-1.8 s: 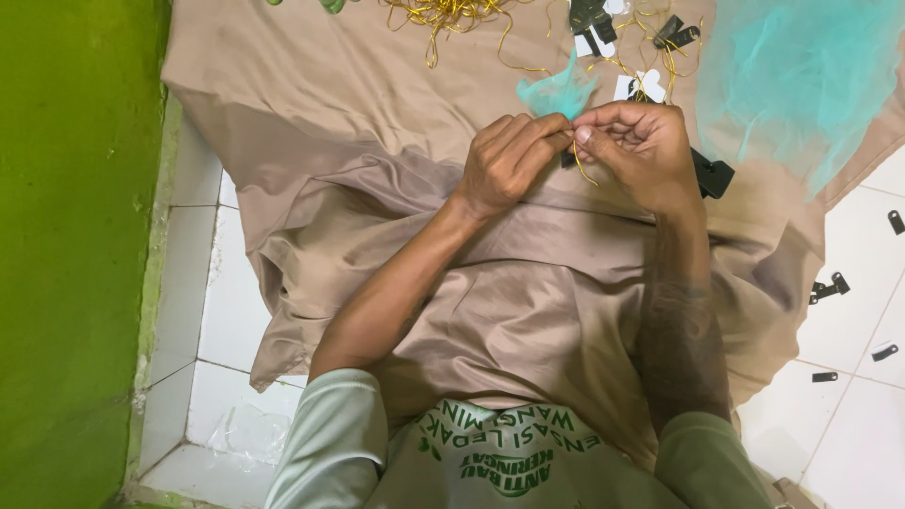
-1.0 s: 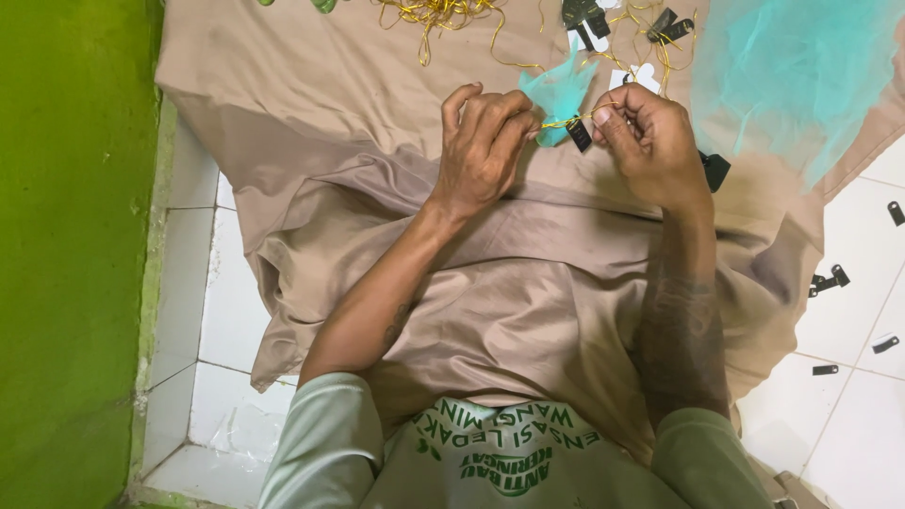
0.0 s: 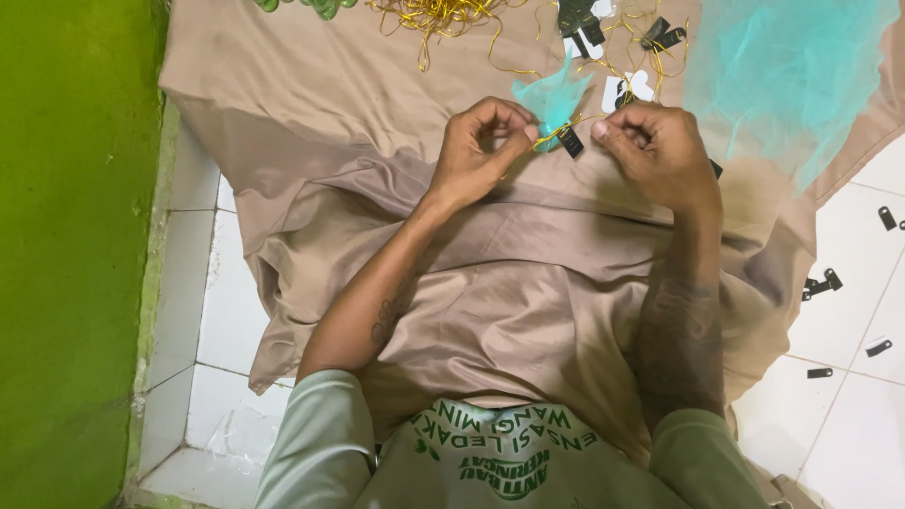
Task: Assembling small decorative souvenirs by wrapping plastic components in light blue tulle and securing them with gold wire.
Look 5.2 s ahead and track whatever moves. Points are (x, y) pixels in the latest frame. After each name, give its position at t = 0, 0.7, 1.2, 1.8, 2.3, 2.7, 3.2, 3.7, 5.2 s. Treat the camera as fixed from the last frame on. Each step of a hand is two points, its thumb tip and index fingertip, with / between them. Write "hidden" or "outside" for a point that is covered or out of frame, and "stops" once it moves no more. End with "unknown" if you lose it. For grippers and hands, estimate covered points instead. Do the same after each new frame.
left hand: (534, 133)/(529, 128) (544, 144)/(535, 144) (540, 137)/(541, 134) (538, 132)/(538, 134) (539, 134)/(539, 135) (541, 137)/(542, 132) (540, 141)/(542, 134) (542, 144)/(542, 149) (539, 144)/(529, 154)
right hand: (599, 133)/(602, 146) (579, 119)/(583, 125) (580, 125)/(578, 123) (586, 120)/(584, 123) (606, 124)/(594, 119) (581, 133)/(582, 115) (578, 122)/(578, 118) (579, 120)/(577, 121) (603, 114)/(599, 122)

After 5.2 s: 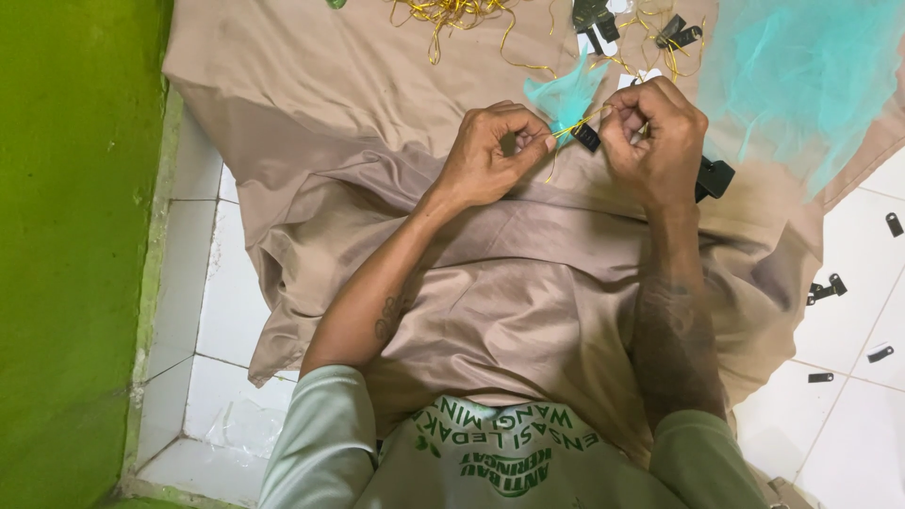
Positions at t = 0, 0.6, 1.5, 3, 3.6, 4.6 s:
left hand: (551, 139)/(541, 150) (550, 140)/(542, 153) (558, 178)/(542, 113) (547, 112)/(548, 113) (545, 113)/(546, 118) (550, 165)/(545, 108)
right hand: (617, 110)/(612, 119) (633, 114)/(622, 112) (621, 145)/(612, 103) (601, 117)/(601, 129) (601, 116)/(601, 131) (606, 149)/(611, 111)

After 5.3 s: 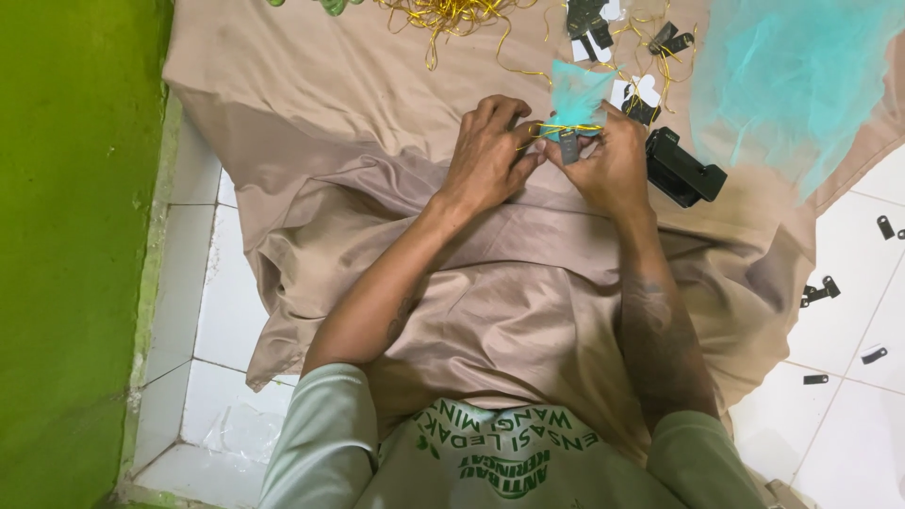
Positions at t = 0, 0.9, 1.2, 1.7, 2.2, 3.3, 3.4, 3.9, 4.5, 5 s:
tulle-wrapped bottle with gold tie and black tag: (575, 117) outside outside outside outside stops
pile of light blue tulle sheets: (788, 82) (788, 82) (788, 82) (788, 82) (788, 82) (821, 58) (826, 55) (742, 71) (679, 94) (713, 94)
left hand: (542, 153)/(542, 128) (540, 179)/(542, 125) (542, 179)/(544, 127) (544, 182)/(545, 130) (541, 180)/(545, 124) (537, 124)/(535, 103) (540, 126)/(536, 105) (535, 104)/(557, 103) (542, 112)/(542, 94) (497, 85)/(519, 82)
right hand: (542, 139)/(559, 136) outside outside/(603, 13) outside outside/(651, 3) (842, 69)/(851, 82) (861, 57)/(869, 75) (545, 153)/(543, 149) (711, 113)/(737, 108) (719, 110)/(738, 101)

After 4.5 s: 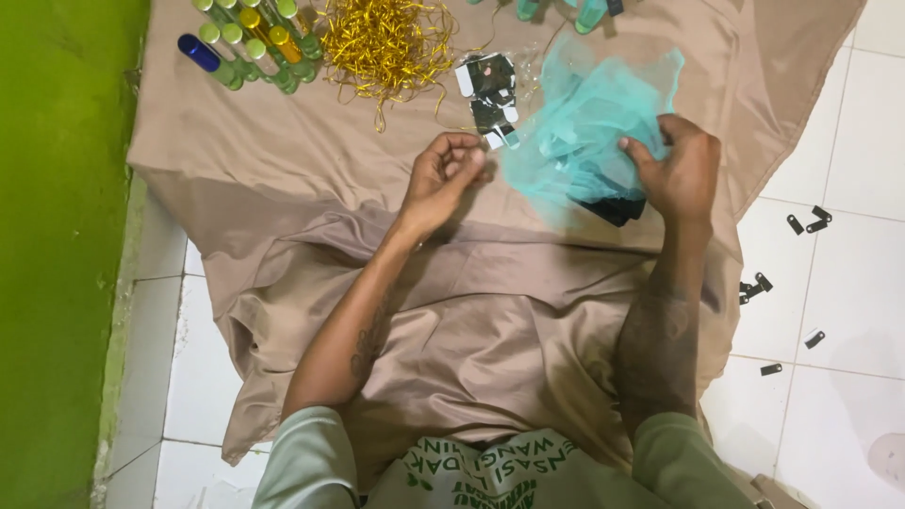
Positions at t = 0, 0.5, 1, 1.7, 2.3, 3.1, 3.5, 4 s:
pile of light blue tulle sheets: (594, 130) (620, 128) (664, 121) stops
single light blue tulle sheet: hidden (494, 144) (384, 95) (463, 150) (465, 160) (450, 167) (469, 162) (467, 161)
left hand: (482, 155)/(480, 141) (439, 137)/(458, 133) (307, 105)/(337, 80) (395, 149)/(406, 144) (428, 164)/(406, 123) (377, 135)/(359, 103) (486, 178)/(474, 163) (477, 197)/(437, 103)
right hand: (625, 143)/(645, 137) (629, 140)/(642, 132) (678, 99)/(748, 72) (498, 186)/(499, 140) (532, 214)/(531, 217) (490, 186)/(497, 149) (527, 148)/(525, 119) (485, 208)/(517, 132)

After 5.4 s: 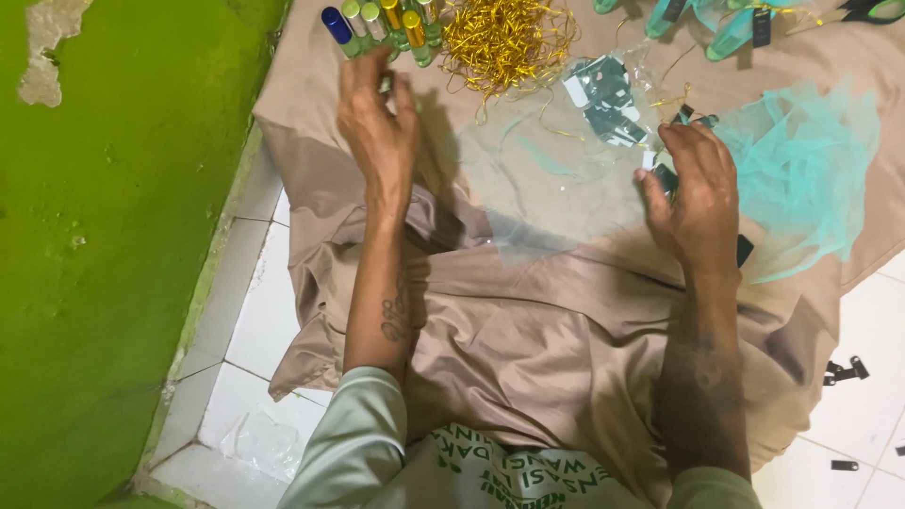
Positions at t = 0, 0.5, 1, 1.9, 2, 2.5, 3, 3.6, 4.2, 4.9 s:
single light blue tulle sheet: (563, 170) (563, 170) (563, 170) (558, 176) (557, 175) (561, 178) (563, 182) (570, 183) (578, 175) (582, 181)
small green bottle with silver cap: hidden (563, 149) (567, 160) (610, 169) (611, 162) (611, 184) (572, 167) stops
left hand: (387, 74)/(387, 50) (570, 151)/(581, 132) (564, 151)/(563, 108) (500, 191)/(496, 177) (516, 183)/(498, 170) (489, 187)/(492, 143) (489, 200)/(516, 147) (503, 197)/(526, 115) (522, 163)/(511, 90) (519, 166)/(506, 174)
right hand: (645, 170)/(663, 132) (558, 216)/(558, 195) (622, 171)/(638, 140) (602, 169)/(619, 143) (604, 164)/(622, 139) (603, 185)/(611, 152) (578, 173)/(590, 153) (576, 175)/(580, 152) (580, 183)/(603, 125) (653, 189)/(668, 186)

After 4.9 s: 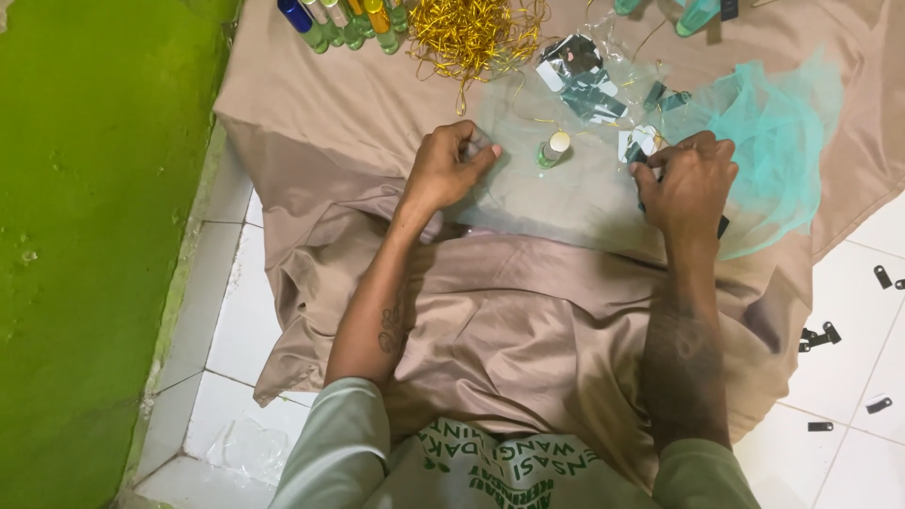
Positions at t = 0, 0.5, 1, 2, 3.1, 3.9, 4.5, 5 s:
single light blue tulle sheet: (563, 161) (563, 163) (562, 159) (571, 146) (587, 147) (541, 143) (560, 160) (572, 162)
small green bottle with silver cap: (553, 150) (553, 150) (553, 150) (557, 149) (567, 158) (521, 157) hidden hidden
left hand: (498, 150)/(486, 158) (519, 154)/(508, 153) (512, 145)/(501, 147) (543, 189)/(560, 151) (563, 201)/(575, 135) (517, 113)/(525, 133) (548, 135)/(545, 160) (559, 152)/(563, 160)
right hand: (635, 166)/(650, 163) (631, 156)/(639, 165) (630, 157)/(639, 159) (553, 160)/(567, 144) (582, 148)/(578, 142) (555, 200)/(574, 154) (605, 172)/(622, 120) (574, 169)/(574, 169)

